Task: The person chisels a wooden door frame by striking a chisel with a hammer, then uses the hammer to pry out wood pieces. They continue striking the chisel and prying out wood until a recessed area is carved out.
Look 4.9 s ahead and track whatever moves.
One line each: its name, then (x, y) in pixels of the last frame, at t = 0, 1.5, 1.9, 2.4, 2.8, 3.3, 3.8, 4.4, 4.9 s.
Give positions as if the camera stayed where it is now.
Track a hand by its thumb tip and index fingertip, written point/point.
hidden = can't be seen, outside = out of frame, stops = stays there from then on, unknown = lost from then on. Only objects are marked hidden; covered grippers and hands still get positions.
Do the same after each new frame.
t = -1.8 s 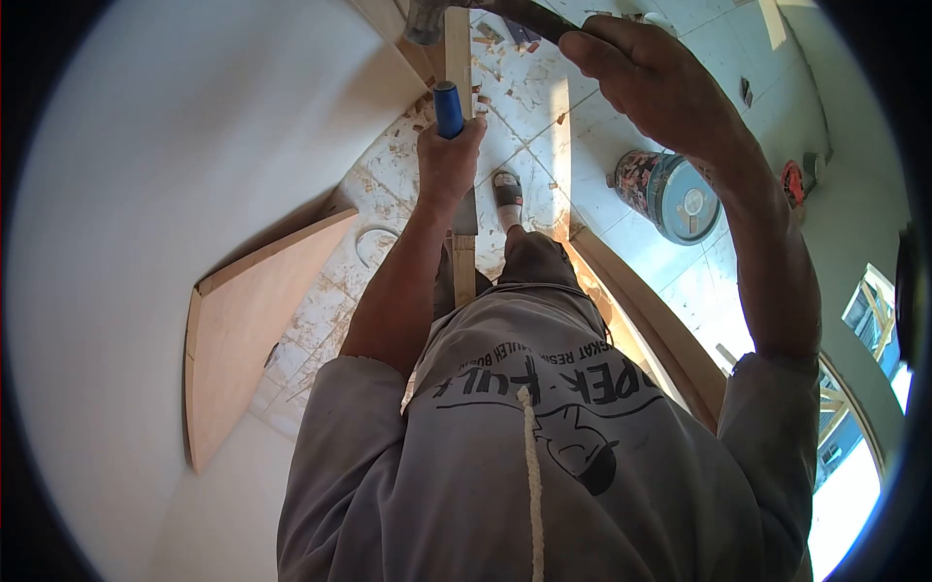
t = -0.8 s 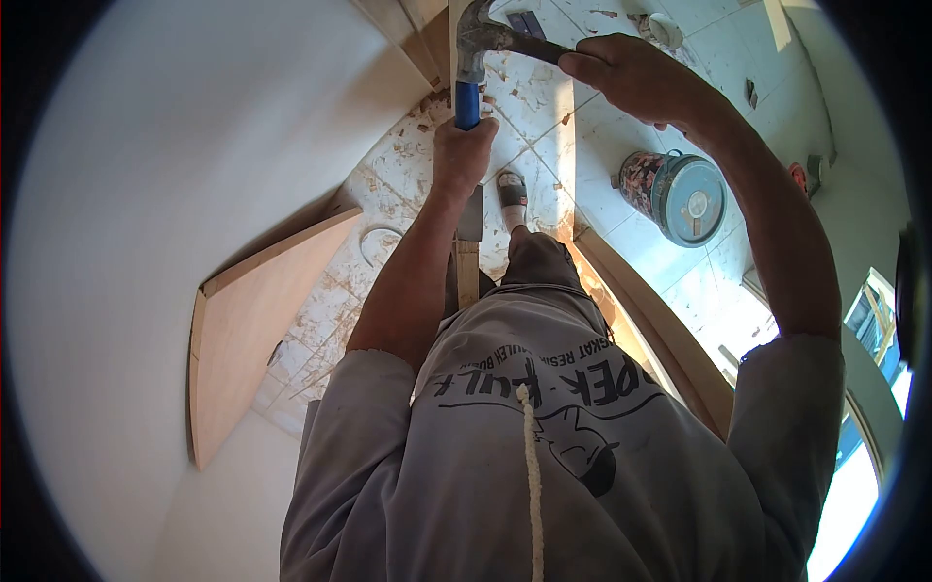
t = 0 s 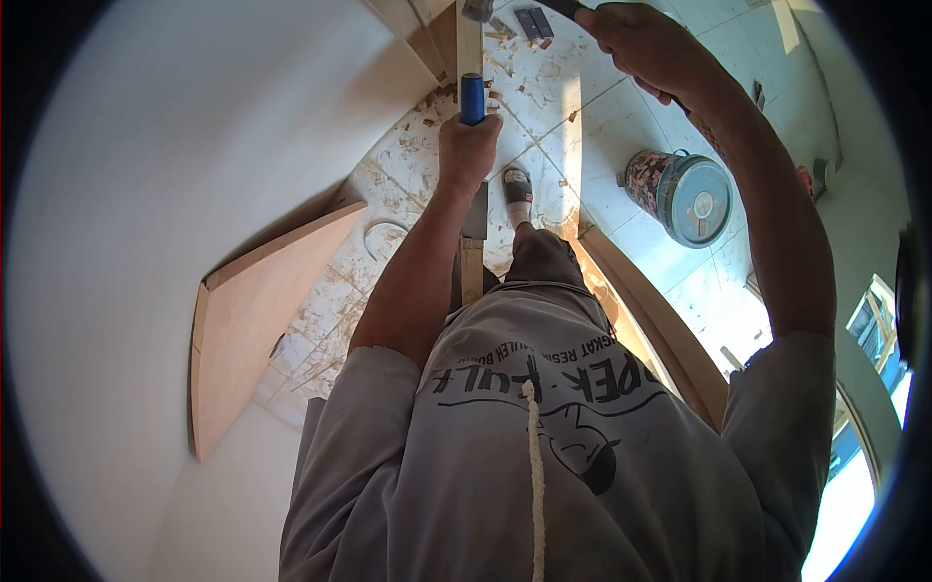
claw hammer with dark handle: (565, 7) (547, 40) (546, 43) (570, 35) (607, 103) (598, 181) (600, 203) (612, 204) (622, 210)
blue-handled chisel: (472, 111) (474, 115) (475, 116) (438, 144) (381, 216) (468, 247) (426, 260) (404, 244) (462, 284)
left hand: (496, 119)/(485, 140) (496, 124)/(489, 144) (498, 125)/(491, 145) (478, 137)/(464, 162) (408, 201)/(401, 229) (472, 252)/(460, 243) (446, 258)/(426, 264) (425, 239)/(410, 242) (484, 292)/(457, 287)
right hand: (578, 17)/(612, 50) (568, 54)/(584, 69) (571, 55)/(587, 66) (587, 50)/(601, 83) (621, 126)/(627, 155) (605, 201)/(611, 218) (604, 219)/(610, 236) (619, 224)/(628, 238) (625, 224)/(635, 239)

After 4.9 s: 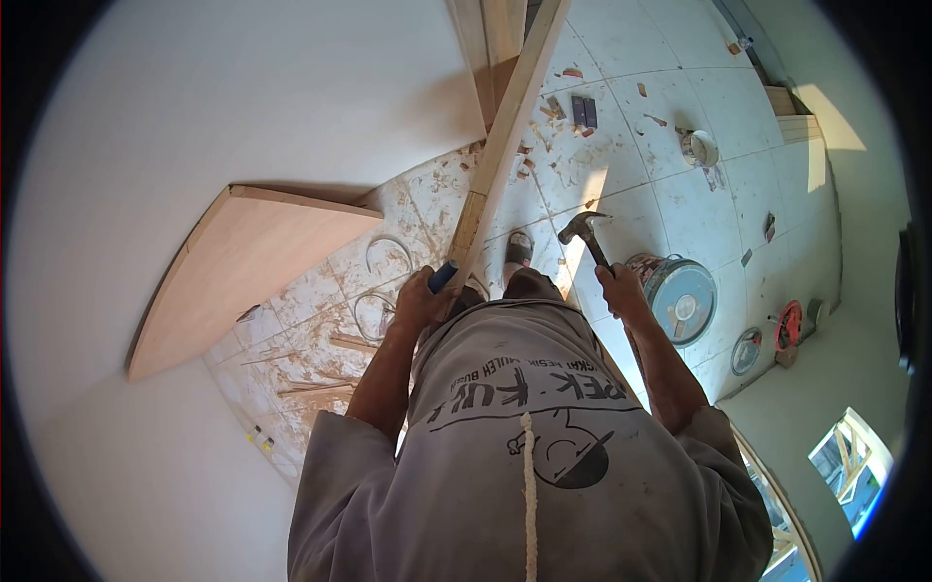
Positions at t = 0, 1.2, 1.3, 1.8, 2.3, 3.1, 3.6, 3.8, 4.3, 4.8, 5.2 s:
claw hammer with dark handle: (599, 255) (463, 119) (459, 129) (402, 258) (395, 272) (386, 296) (367, 393) (364, 402) (388, 400) (358, 407) (314, 380)
blue-handled chisel: (440, 279) (410, 385) (450, 392) (477, 387) (462, 358) (422, 344) stops
left hand: (457, 292)/(435, 283) (393, 379)/(417, 364) (437, 386)/(453, 372) (459, 391)/(461, 364) (440, 358)/(444, 337) (402, 342)/(416, 320) (402, 342)/(413, 320) (405, 342)/(417, 321) (405, 337)/(420, 315) stops
right hand: (598, 267)/(605, 285) (485, 116)/(499, 104) (476, 125)/(492, 115) (417, 249)/(424, 223) (401, 261)/(403, 232) (387, 287)/(377, 256) (365, 385)/(356, 354) (359, 399)/(355, 370) (372, 401)/(359, 376) (358, 406)/(343, 380) (363, 423)/(352, 398)

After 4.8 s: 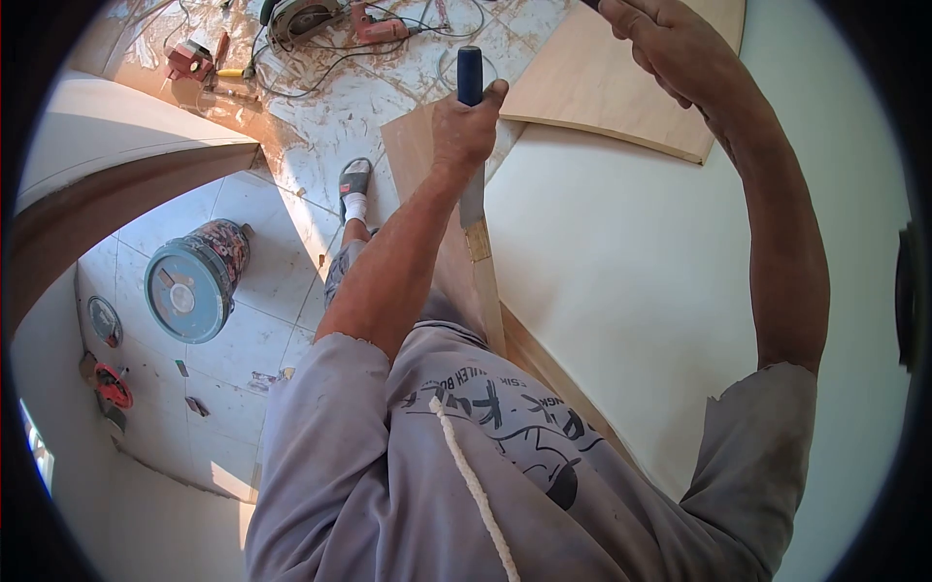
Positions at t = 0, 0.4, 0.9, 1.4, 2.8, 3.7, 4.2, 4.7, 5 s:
claw hammer with dark handle: (593, 4) (717, 114) (735, 140) (547, 13) (740, 113) (724, 134) (577, 17) (550, 44) (726, 141)
blue-handled chisel: (470, 87) (469, 89) (474, 91) (474, 93) (476, 105) (472, 108) stops
left hand: (505, 83)/(487, 119) (505, 85)/(488, 122) (508, 88)/(490, 125) (509, 90)/(494, 125) (511, 107)/(497, 140) (506, 109)/(495, 140) (509, 115)/(496, 144) stops
right hand: (604, 14)/(623, 46) outside/(628, 39) outside/(635, 4) (577, 21)/(607, 51) outside/(633, 20) outside/(620, 8) (594, 20)/(612, 40) (581, 55)/(616, 65) outside/(613, 21)

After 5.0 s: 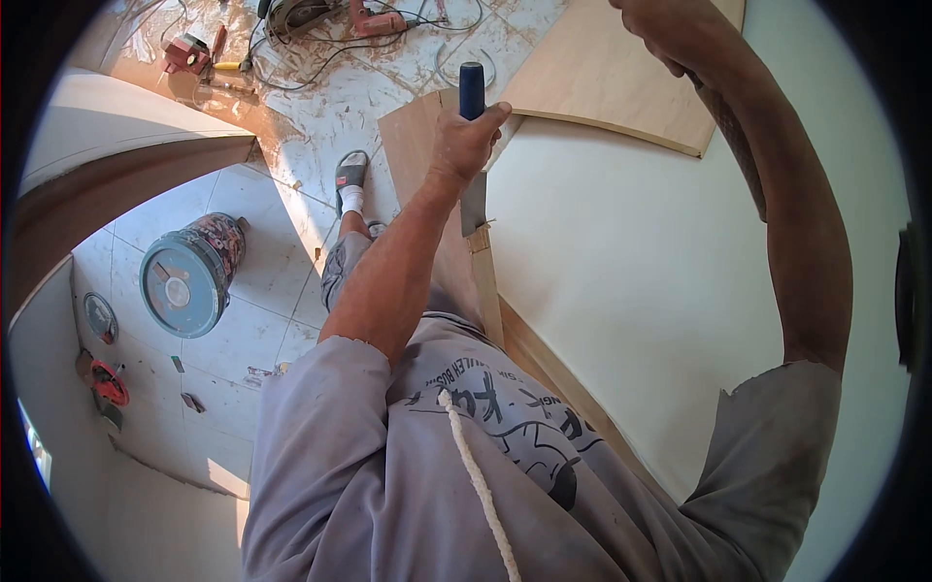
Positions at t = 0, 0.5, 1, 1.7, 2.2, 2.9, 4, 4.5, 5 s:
claw hammer with dark handle: (728, 128) (544, 26) outside (546, 43) (546, 28) (538, 49) (566, 86) (612, 101) (613, 141)
blue-handled chisel: (472, 102) (469, 102) (472, 105) (472, 111) (472, 111) (470, 113) (465, 125) (430, 160) (490, 236)
left hand: (507, 108)/(495, 132) (505, 108)/(492, 133) (506, 112)/(496, 138) (506, 118)/(496, 141) (504, 119)/(493, 138) (502, 120)/(493, 139) (499, 131)/(490, 151) (475, 167)/(452, 185) (488, 249)/(484, 234)
right hand: outside/(615, 9) (586, 45)/(612, 53) (593, 5)/(625, 43) (580, 42)/(605, 56) (576, 41)/(611, 59) (572, 40)/(600, 64) (588, 102)/(617, 126) (629, 133)/(625, 156) (622, 173)/(616, 196)

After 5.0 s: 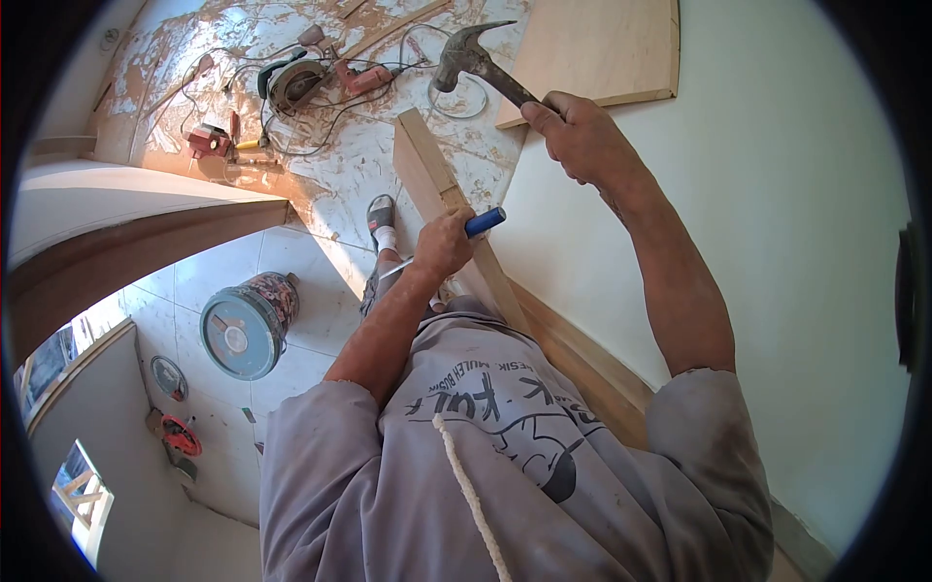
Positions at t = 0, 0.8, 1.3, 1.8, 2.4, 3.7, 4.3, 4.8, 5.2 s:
claw hammer with dark handle: (510, 89) (524, 123) (516, 135) (502, 140) (495, 142) (516, 119) (499, 20) (460, 9) (579, 30)
blue-handled chisel: (478, 224) (455, 209) (479, 222) (473, 225) (475, 222) (408, 108) (421, 103) (423, 100) (420, 96)
left hand: (478, 235)/(472, 224) (456, 219)/(457, 200) (472, 230)/(467, 221) (472, 231)/(471, 217) (472, 228)/(474, 218) (433, 89)/(437, 121) (451, 86)/(451, 118) stops
right hand: (526, 110)/(543, 137) (542, 146)/(558, 164) (534, 153)/(551, 165) (519, 152)/(541, 175) (514, 154)/(535, 176) (528, 143)/(555, 153) (515, 46)/(540, 75) (470, 5)/(516, 29) outside/(501, 12)

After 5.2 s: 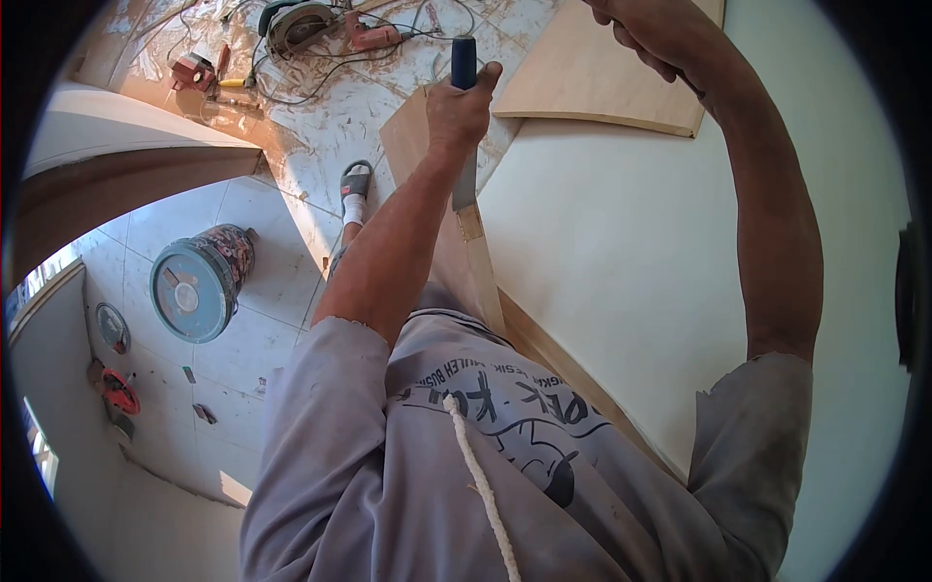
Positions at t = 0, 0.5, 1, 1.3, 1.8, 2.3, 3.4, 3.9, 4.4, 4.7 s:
claw hammer with dark handle: (690, 84) (674, 73) outside (529, 6) outside outside (683, 60) (679, 61) (677, 66) (531, 14)
blue-handled chisel: (463, 73) (461, 73) (460, 77) (456, 78) (463, 81) (458, 77) (455, 91) (456, 86) (461, 87) (449, 88)
right hand: outside/(615, 28) outside/(597, 22) outside/(603, 34) (561, 7)/(601, 38) (559, 8)/(592, 21) outside/(597, 27) outside outside outside/(600, 1) (567, 14)/(595, 42)

